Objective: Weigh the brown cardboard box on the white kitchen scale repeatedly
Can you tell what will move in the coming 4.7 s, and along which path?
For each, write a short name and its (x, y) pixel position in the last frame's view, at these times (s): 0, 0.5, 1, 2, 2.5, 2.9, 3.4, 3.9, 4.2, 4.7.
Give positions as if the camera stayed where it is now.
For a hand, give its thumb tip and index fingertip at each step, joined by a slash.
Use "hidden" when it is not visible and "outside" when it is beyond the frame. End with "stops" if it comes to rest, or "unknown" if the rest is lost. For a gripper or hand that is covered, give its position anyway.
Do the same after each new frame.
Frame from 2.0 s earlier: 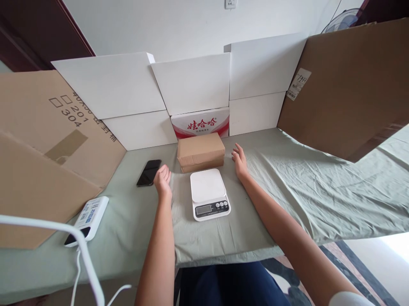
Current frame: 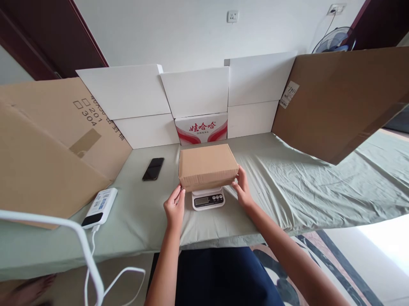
small brown cardboard box: (208, 167) (207, 168) (207, 169) (200, 143) (201, 152) (201, 152) (200, 152) (202, 151) (206, 163) (206, 167)
left hand: (184, 191)/(181, 185) (184, 192)/(182, 187) (171, 191)/(170, 183) (180, 165)/(180, 160) (169, 166)/(166, 161) (156, 168)/(152, 163) (181, 166)/(180, 160) (184, 170)/(181, 164) (183, 186)/(181, 179) (183, 192)/(180, 184)
right hand: (233, 181)/(235, 165) (232, 181)/(233, 167) (244, 174)/(243, 167) (219, 155)/(225, 140) (227, 152)/(232, 143) (236, 153)/(239, 146) (223, 156)/(223, 147) (222, 161)/(226, 147) (229, 176)/(234, 160) (229, 181)/(234, 166)

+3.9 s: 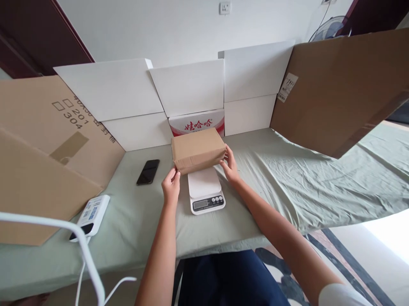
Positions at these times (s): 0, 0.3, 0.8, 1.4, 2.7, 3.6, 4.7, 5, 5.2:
small brown cardboard box: (198, 150) (203, 163) (203, 168) (203, 170) (199, 148) (199, 150) (204, 169) stops
left hand: (180, 172)/(177, 165) (180, 189)/(177, 182) (180, 195)/(177, 187) (163, 195)/(162, 187) (181, 168)/(181, 161) (169, 165)/(168, 160) (180, 197)/(178, 188) (179, 197)/(175, 187) (172, 196)/(165, 186)
right hand: (220, 160)/(224, 145) (228, 177)/(233, 159) (229, 182)/(233, 165) (241, 175)/(245, 161) (215, 154)/(219, 143) (225, 153)/(224, 147) (229, 181)/(233, 163) (230, 181)/(234, 164) (238, 175)/(242, 160)

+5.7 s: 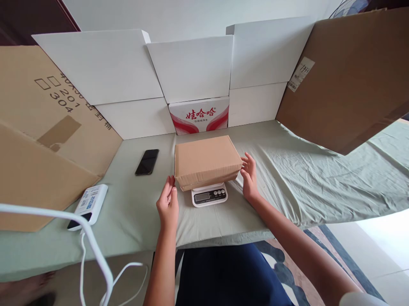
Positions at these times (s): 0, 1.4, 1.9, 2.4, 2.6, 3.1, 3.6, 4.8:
small brown cardboard box: (207, 162) (207, 162) (207, 146) (201, 142) (201, 143) (201, 143) (203, 140) (206, 161)
left hand: (175, 187)/(170, 177) (178, 185)/(179, 177) (179, 169)/(179, 162) (182, 156)/(181, 151) (167, 156)/(164, 149) (181, 160)/(178, 151) (180, 165)/(178, 157) (170, 188)/(165, 178)
right hand: (241, 168)/(244, 154) (243, 165)/(235, 154) (236, 156)/(234, 141) (219, 147)/(221, 136) (227, 145)/(230, 135) (222, 150)/(222, 138) (227, 156)/(230, 139) (243, 168)/(242, 153)

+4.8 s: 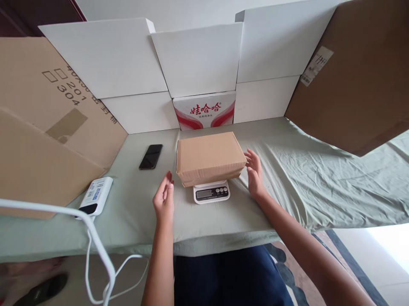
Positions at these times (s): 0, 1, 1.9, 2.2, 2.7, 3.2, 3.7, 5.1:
small brown cardboard box: (210, 158) (205, 138) (206, 139) (205, 137) (210, 154) (211, 158) (204, 138) (204, 138)
left hand: (172, 184)/(167, 173) (186, 154)/(184, 147) (187, 155)/(185, 147) (185, 153)/(183, 146) (183, 182)/(167, 170) (183, 183)/(177, 171) (179, 182)/(173, 171) (162, 152)/(156, 146)
right hand: (247, 166)/(247, 151) (224, 144)/(228, 130) (224, 147)/(229, 132) (224, 148)/(231, 131) (235, 174)/(245, 153) (236, 174)/(244, 153) (244, 168)/(248, 150) (243, 139)/(250, 129)

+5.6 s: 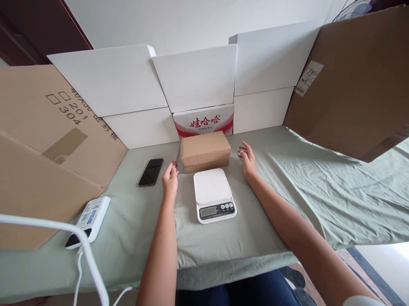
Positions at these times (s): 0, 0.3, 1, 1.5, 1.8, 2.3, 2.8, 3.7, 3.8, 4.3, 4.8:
small brown cardboard box: (205, 151) (206, 151) (211, 167) (213, 174) (212, 173) (213, 174) (213, 174) (213, 174) (212, 173) (204, 147) (205, 149)
left hand: (176, 165)/(175, 160) (186, 169)/(186, 163) (184, 193)/(181, 185) (184, 203)/(182, 195) (184, 203)/(182, 194) (169, 203)/(167, 192) (151, 205)/(154, 194) (168, 201)/(169, 191) (175, 199)/(175, 190) (187, 160)/(183, 154) (162, 161)/(154, 159)
right hand: (241, 152)/(241, 142) (232, 154)/(232, 143) (239, 181)/(244, 159) (242, 191)/(248, 168) (242, 190)/(248, 168) (256, 183)/(263, 164) (266, 176)/(264, 167) (254, 180)/(247, 173) (250, 182)/(244, 169) (224, 151)/(227, 137) unknown

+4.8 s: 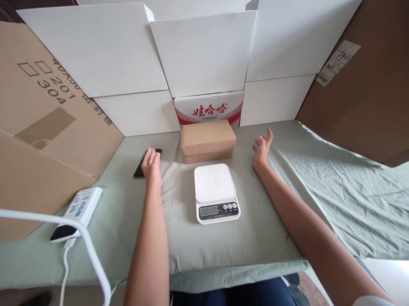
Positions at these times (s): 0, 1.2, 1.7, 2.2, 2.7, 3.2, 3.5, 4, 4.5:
small brown cardboard box: (208, 141) (216, 165) (215, 167) (214, 167) (215, 169) (214, 164) (208, 139) (209, 145) (208, 145)
left hand: (160, 153)/(152, 149) (189, 197)/(184, 188) (189, 197)/(181, 183) (189, 196)/(182, 183) (169, 195)/(154, 177) (185, 191)/(183, 183) (190, 156)/(186, 149) (188, 156)/(182, 149) (173, 154)/(169, 149)

